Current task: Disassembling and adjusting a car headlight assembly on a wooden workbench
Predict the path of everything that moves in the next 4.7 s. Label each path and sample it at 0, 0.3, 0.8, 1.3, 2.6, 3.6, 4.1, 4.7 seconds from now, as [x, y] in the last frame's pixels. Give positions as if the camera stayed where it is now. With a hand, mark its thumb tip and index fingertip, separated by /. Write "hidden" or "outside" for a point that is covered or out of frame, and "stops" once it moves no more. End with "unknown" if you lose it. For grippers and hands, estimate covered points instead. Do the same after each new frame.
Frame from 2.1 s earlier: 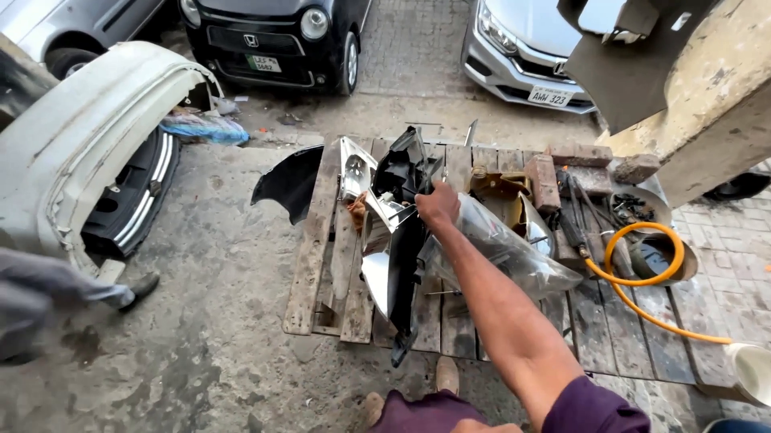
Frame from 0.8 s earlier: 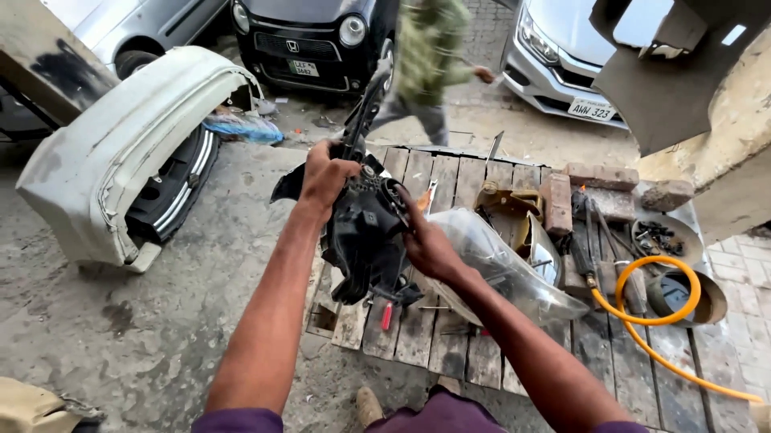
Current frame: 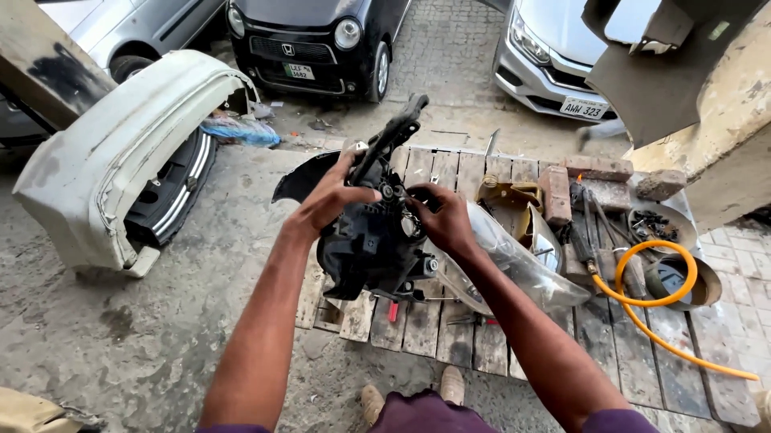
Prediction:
black headlight housing with chrome reflector: [371, 223] [377, 223] [394, 219] [410, 184] [374, 178] [365, 180] [369, 187] [369, 193]
left hand: [380, 203]/[372, 158] [380, 206]/[374, 155] [419, 182]/[388, 153] [383, 149]/[383, 150] [351, 177]/[342, 180] [396, 221]/[420, 129] [393, 187]/[409, 118] [412, 178]/[415, 120]
right hand: [407, 200]/[406, 189] [409, 201]/[409, 195] [417, 183]/[417, 175] [406, 176]/[418, 178] [406, 225]/[432, 180] [403, 234]/[419, 189] [404, 222]/[420, 189] [410, 202]/[421, 194]

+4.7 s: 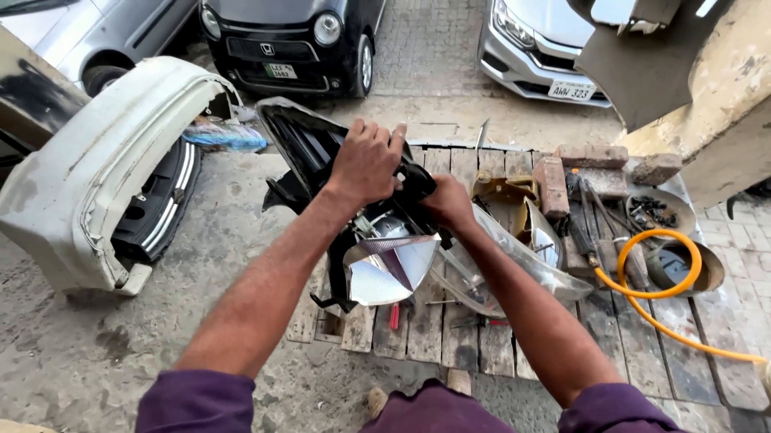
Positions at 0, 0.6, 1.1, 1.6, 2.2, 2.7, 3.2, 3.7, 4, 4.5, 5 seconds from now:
black headlight housing with chrome reflector: [359, 204] [345, 212] [339, 218] [336, 211] [332, 216] [332, 210] [331, 208] [357, 208] [352, 208] [347, 209] [334, 231]
left hand: [403, 185]/[401, 125] [385, 177]/[379, 130] [375, 184]/[362, 130] [372, 183]/[357, 130] [368, 185]/[346, 134] [363, 182]/[346, 132] [368, 179]/[356, 131] [387, 188]/[393, 131] [375, 176]/[369, 121] [310, 139]/[311, 153] [290, 133]/[312, 170]
right hand: [403, 209]/[413, 200] [401, 195]/[411, 192] [389, 227]/[400, 198] [388, 250]/[396, 201] [391, 240]/[397, 196] [386, 235]/[390, 195] [383, 238]/[393, 204] [387, 202]/[390, 189] [380, 202]/[386, 197] [331, 244]/[345, 234] [309, 291]/[315, 265]

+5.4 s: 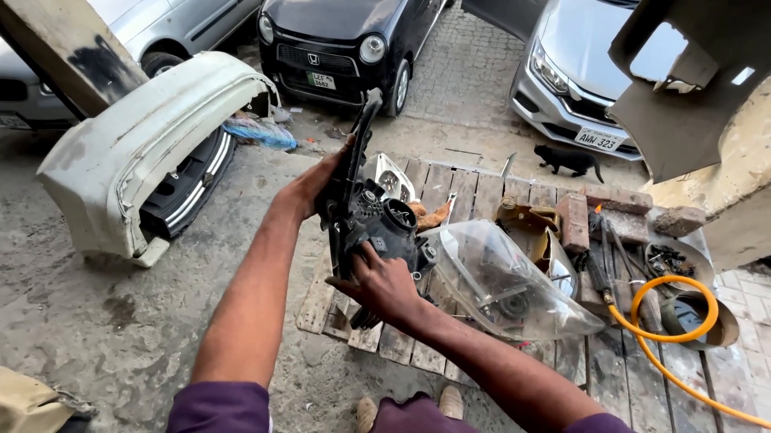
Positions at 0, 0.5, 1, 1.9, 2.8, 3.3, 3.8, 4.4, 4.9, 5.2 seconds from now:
black headlight housing with chrome reflector: [371, 223] [385, 231] [395, 231] [394, 233] [398, 225] [403, 227] [442, 201] [436, 207] [432, 209] [423, 211]
left hand: [359, 141]/[356, 162] [398, 143]/[392, 156] [406, 142]/[395, 148] [404, 209]/[380, 149] [408, 199]/[387, 143] [420, 194]/[393, 142] [412, 193]/[410, 174] [415, 209]/[415, 202] [417, 210]/[413, 203] [408, 209]/[406, 200]
right hand: [335, 280]/[350, 256] [460, 171]/[472, 181] [424, 174]/[425, 166] [419, 206]/[408, 196] [422, 201]/[411, 189] [424, 205]/[418, 190] [442, 204]/[441, 195] [441, 197]/[439, 185] [438, 198]/[431, 186] [435, 202]/[430, 187]

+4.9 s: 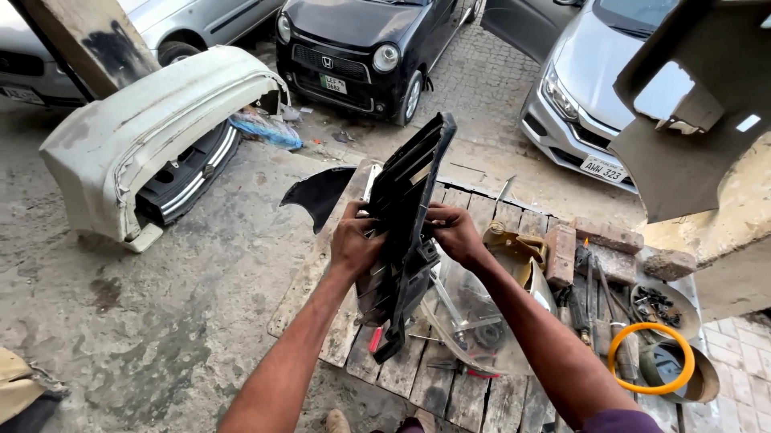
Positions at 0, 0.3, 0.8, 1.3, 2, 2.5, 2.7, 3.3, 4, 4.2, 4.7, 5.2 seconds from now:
black headlight housing with chrome reflector: [404, 235] [395, 235] [392, 235] [388, 235] [389, 238] [383, 239] [395, 238] [391, 241] [380, 242] [379, 243] [386, 237] [401, 234]
left hand: [390, 234]/[387, 226] [381, 231]/[381, 222] [382, 230]/[381, 221] [381, 230]/[381, 221] [381, 230]/[381, 221] [374, 232]/[376, 225] [385, 233]/[384, 226] [380, 232]/[382, 228] [386, 230]/[383, 229] [388, 230]/[383, 228] [380, 227]/[379, 222] [394, 223]/[393, 215]
right hand: [409, 225]/[402, 212] [406, 228]/[402, 213] [401, 224]/[399, 210] [401, 222]/[392, 217] [405, 226]/[397, 213] [401, 228]/[389, 221] [402, 222]/[397, 221] [408, 229]/[399, 216] [410, 229]/[390, 220] [410, 227]/[392, 218] [412, 240]/[398, 215] [409, 223]/[402, 220]

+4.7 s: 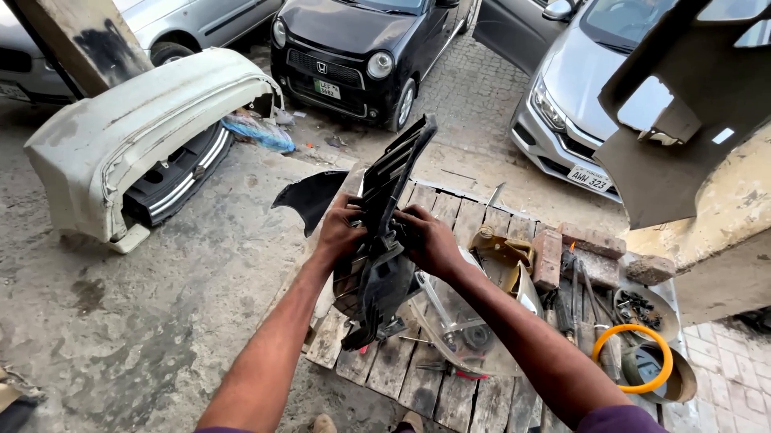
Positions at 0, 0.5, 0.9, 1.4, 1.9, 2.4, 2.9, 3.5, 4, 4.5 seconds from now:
black headlight housing with chrome reflector: [378, 238] [394, 236] [385, 238] [388, 241] [399, 237] [395, 240] [403, 238] [400, 244] [396, 245] [407, 242]
left hand: [373, 229]/[372, 223] [387, 225]/[386, 217] [378, 229]/[379, 220] [382, 227]/[384, 219] [394, 228]/[394, 219] [391, 228]/[396, 222] [398, 226]/[402, 222] [392, 230]/[396, 227] [398, 231]/[396, 229] [407, 235]/[408, 229]
right hand: [404, 241]/[391, 216] [401, 224]/[395, 221] [407, 229]/[395, 214] [404, 228]/[396, 211] [418, 220]/[418, 210] [414, 227]/[407, 218] [429, 223]/[422, 208] [422, 232]/[415, 219] [421, 233]/[413, 219] [421, 226]/[421, 226]

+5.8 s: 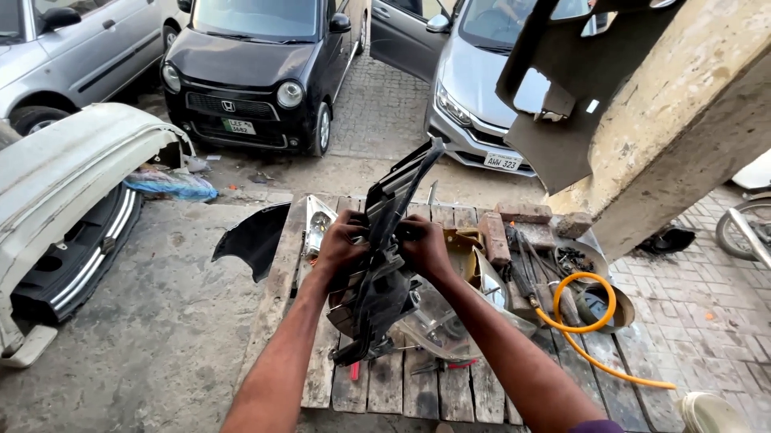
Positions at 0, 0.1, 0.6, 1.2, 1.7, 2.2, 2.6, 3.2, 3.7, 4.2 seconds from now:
right hand: [398, 237]/[387, 231] [400, 237]/[388, 232] [394, 241]/[387, 226] [393, 241]/[384, 225] [392, 240]/[384, 237] [397, 239]/[384, 228] [398, 243]/[383, 230] [398, 245]/[384, 231] [395, 244]/[394, 246] [395, 245]/[384, 235]

